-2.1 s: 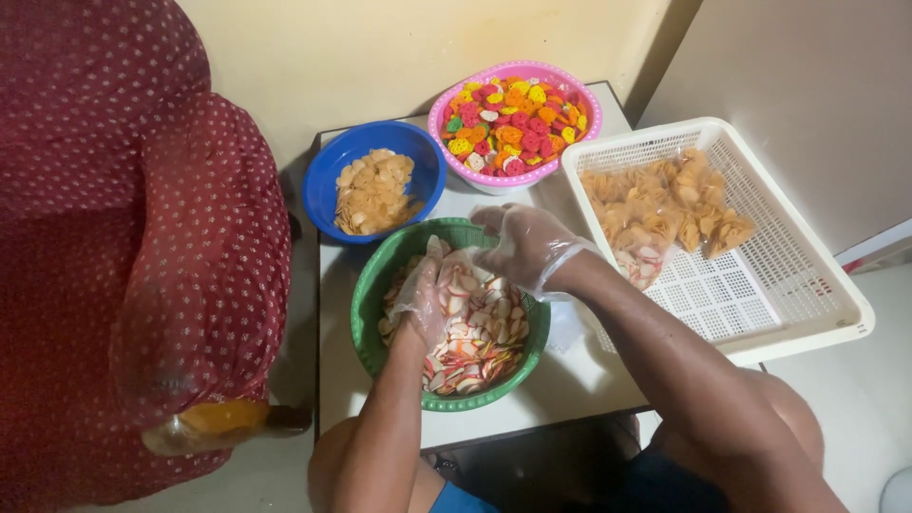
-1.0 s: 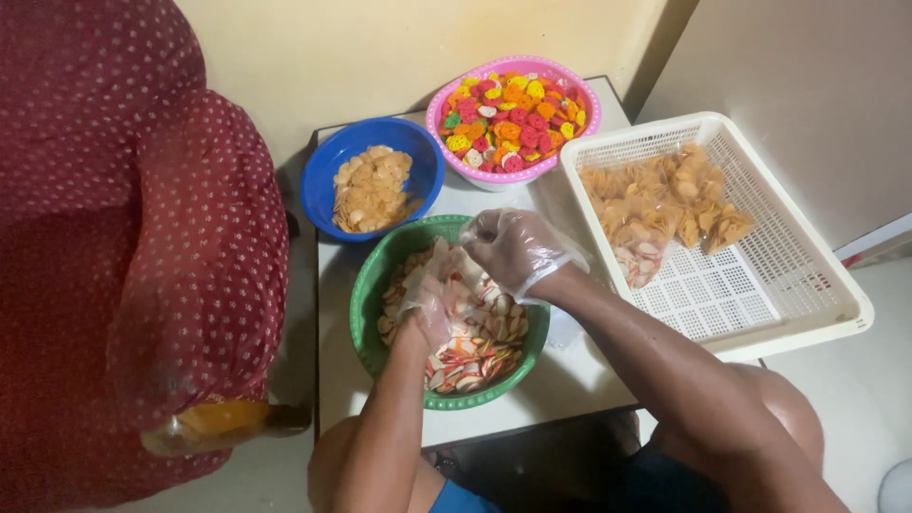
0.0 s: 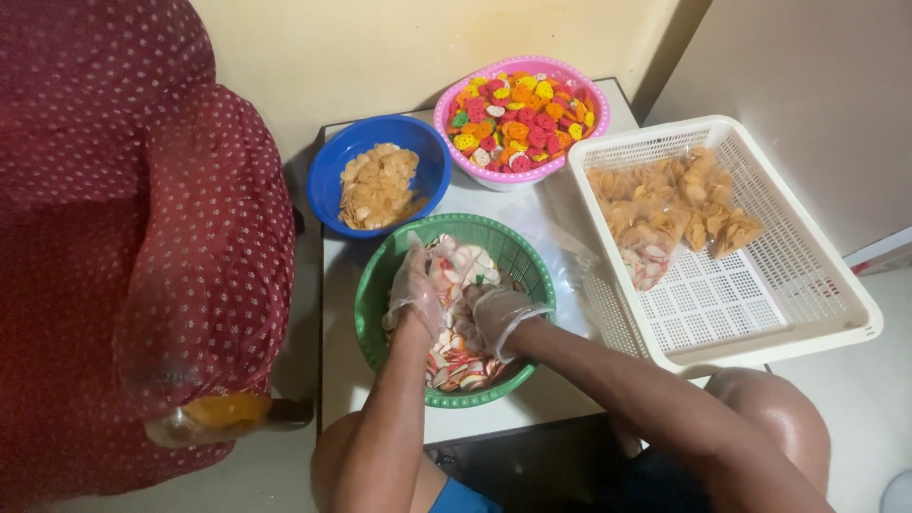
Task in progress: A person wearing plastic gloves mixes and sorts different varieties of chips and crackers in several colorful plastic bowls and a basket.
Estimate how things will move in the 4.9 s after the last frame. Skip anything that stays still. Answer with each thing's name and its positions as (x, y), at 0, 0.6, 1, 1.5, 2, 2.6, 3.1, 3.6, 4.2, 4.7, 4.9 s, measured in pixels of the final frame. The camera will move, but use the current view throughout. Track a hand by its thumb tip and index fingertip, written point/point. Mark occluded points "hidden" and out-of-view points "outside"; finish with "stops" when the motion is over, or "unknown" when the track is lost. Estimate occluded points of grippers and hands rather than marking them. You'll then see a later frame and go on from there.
clear plastic bag of red-rimmed white crackers: (443, 275) (443, 275) (442, 275) (442, 276) (439, 277) (439, 276) (460, 279) (466, 283) (478, 281) (590, 243) (685, 265)
left hand: (386, 328)/(412, 297) (388, 246)/(413, 250) (362, 287)/(394, 279) (393, 332)/(425, 295) (404, 333)/(429, 293) (444, 259)/(442, 276) (436, 246)/(460, 265) (453, 246)/(478, 266) (477, 246)/(474, 278) (565, 257)/(562, 249) (651, 274)/(645, 247)
right hand: (482, 335)/(475, 294) (483, 340)/(487, 337) (482, 327)/(492, 329) (492, 320)/(490, 318) (482, 331)/(468, 313) (485, 256)/(475, 251) (489, 258)/(475, 251) (485, 256)/(480, 235) (500, 250)/(489, 244) (617, 215)/(603, 219) (717, 219)/(702, 224)

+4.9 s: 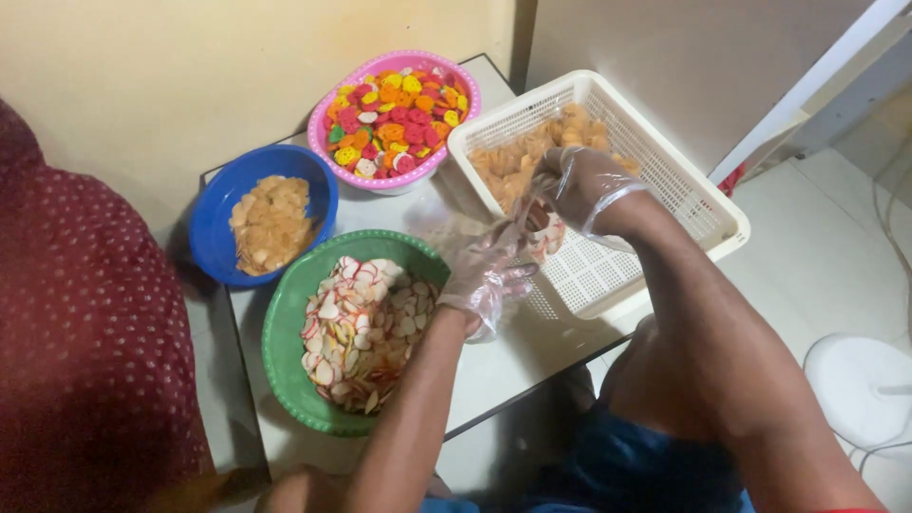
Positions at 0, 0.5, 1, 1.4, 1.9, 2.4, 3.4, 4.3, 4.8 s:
clear plastic bag of red-rimmed white crackers: (539, 228) (576, 226) (566, 221) (566, 218) (558, 216) stops
clear plastic bag: hidden hidden hidden hidden hidden (438, 267) (371, 279) (342, 298) (344, 280)
left hand: (516, 245)/(510, 218) (587, 245)/(580, 235) (581, 244)/(571, 238) (559, 240)/(553, 234) (403, 255)/(393, 237) (339, 311)/(336, 301) (374, 295)/(368, 283) (340, 291)/(339, 301) (334, 291)/(338, 295)
right hand: (541, 181)/(535, 187) (609, 199)/(603, 197) (578, 190)/(572, 191) (569, 195)/(568, 183) (466, 268)/(456, 265) (456, 280)/(455, 281) (390, 269)/(376, 264) (346, 304)/(349, 296) (347, 272)/(348, 266)

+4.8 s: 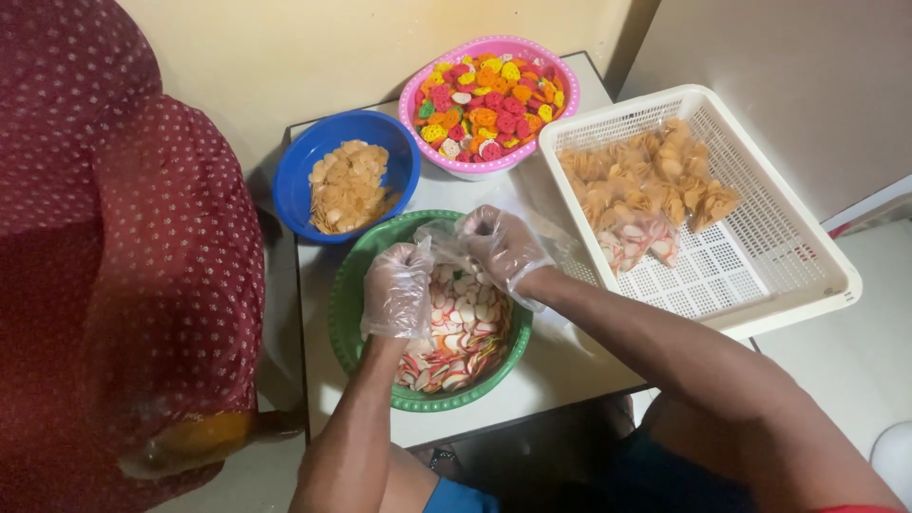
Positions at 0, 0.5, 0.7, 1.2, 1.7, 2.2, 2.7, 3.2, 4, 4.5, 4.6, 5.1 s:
clear plastic bag: (443, 251) (462, 255) (455, 254) (442, 260) (429, 252) (403, 266) (407, 267) (405, 269) (408, 270) (419, 266) (422, 268) (427, 283)
left hand: (427, 258)/(430, 263) (464, 273)/(457, 282) (459, 258)/(452, 259) (434, 246)/(441, 247) (415, 252)/(409, 256) (398, 250)/(401, 261) (399, 256)/(404, 261) (391, 260)/(397, 265) (398, 317)/(423, 293) (384, 280)/(399, 272) (397, 269)/(409, 265) (446, 271)/(442, 268)
right hand: (454, 243)/(455, 238) (477, 253)/(470, 241) (463, 252)/(461, 251) (462, 245)/(458, 251) (461, 232)/(458, 228) (430, 356)/(427, 317) (466, 333)/(461, 329) (481, 323)/(478, 327) (485, 332)/(454, 323) (442, 253)/(432, 238) (437, 252)/(423, 239) (442, 290)/(425, 260)

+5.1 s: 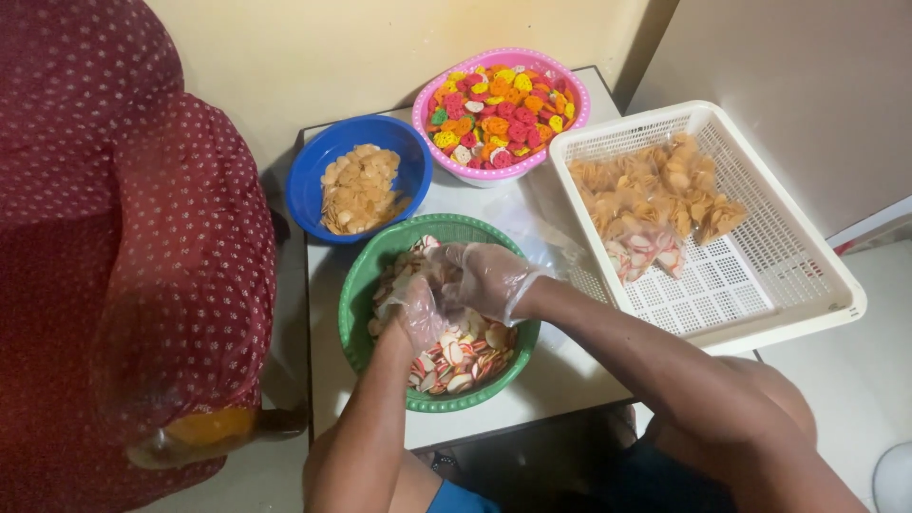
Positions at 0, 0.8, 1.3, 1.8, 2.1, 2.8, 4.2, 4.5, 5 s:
clear plastic bag: (440, 285) (438, 284) (434, 276) (428, 272) (427, 273) (423, 273) (457, 292) stops
left hand: (459, 274)/(456, 271) (436, 271)/(447, 265) (432, 246)/(442, 260) (399, 255)/(431, 264) (412, 248)/(432, 254) (399, 246)/(418, 259) (434, 271)/(452, 273) (441, 266)/(455, 275) (461, 263)/(444, 269)
right hand: (455, 293)/(439, 262) (454, 276)/(425, 248) (459, 252)/(468, 252) (454, 341)/(459, 307) (456, 356)/(480, 347) (476, 319)/(461, 309) (459, 268)/(450, 253) (461, 267)/(449, 259) (463, 269)/(458, 254)

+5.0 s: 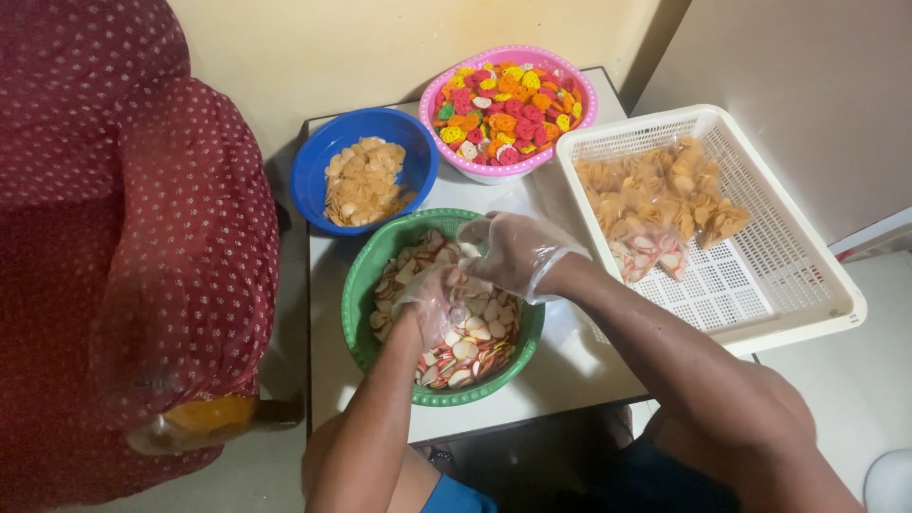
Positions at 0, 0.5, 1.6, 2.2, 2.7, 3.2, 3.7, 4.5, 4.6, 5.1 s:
clear plastic bag: (457, 285) (454, 277) (426, 268) (427, 267) (425, 267) (445, 273) (451, 288) (449, 280) stops
left hand: (465, 259)/(447, 265) (454, 263)/(466, 263) (410, 239)/(433, 243) (396, 249)/(432, 248) (419, 239)/(439, 243) (434, 243)/(447, 260) (455, 267)/(467, 279) (450, 257)/(461, 264) (450, 263)/(456, 271) (450, 270)/(457, 280)
right hand: (470, 263)/(465, 248) (474, 218)/(458, 225) (475, 342)/(463, 327) (490, 339)/(503, 337) (508, 297)/(497, 295) (474, 246)/(454, 221) (457, 261)/(428, 235) (454, 257)/(433, 246) (460, 247)/(436, 232) (464, 263)/(459, 252)

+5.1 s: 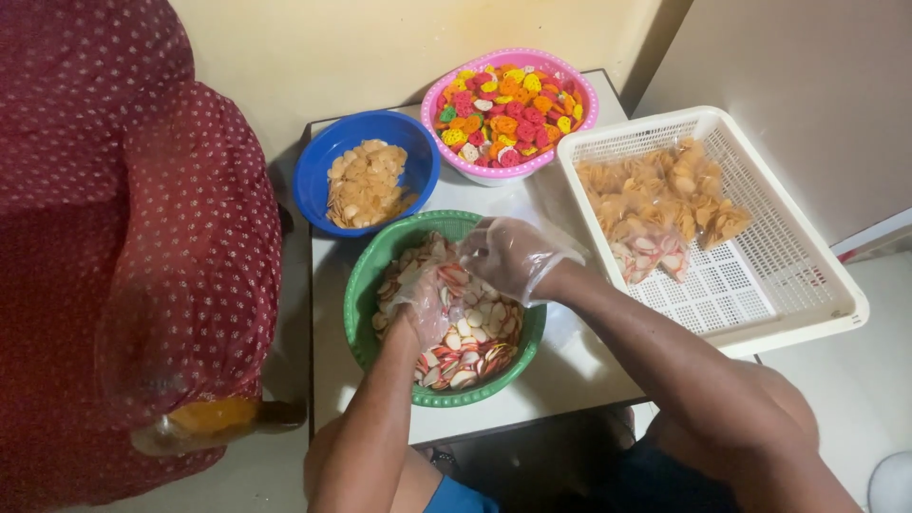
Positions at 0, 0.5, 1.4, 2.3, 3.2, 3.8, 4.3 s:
clear plastic bag: (449, 278) (451, 278) (434, 270) (421, 267) (418, 266) (427, 271) (448, 283)
left hand: (451, 269)/(458, 279) (446, 237)/(459, 256) (410, 230)/(433, 242) (405, 231)/(429, 243) (395, 236)/(419, 242) (416, 230)/(438, 255) (436, 235)/(454, 257)
right hand: (465, 262)/(460, 251) (458, 241)/(458, 247) (463, 257)/(446, 238) (446, 359)/(452, 331) (509, 292)/(488, 297) (480, 285)/(470, 264) (470, 254)/(462, 241)

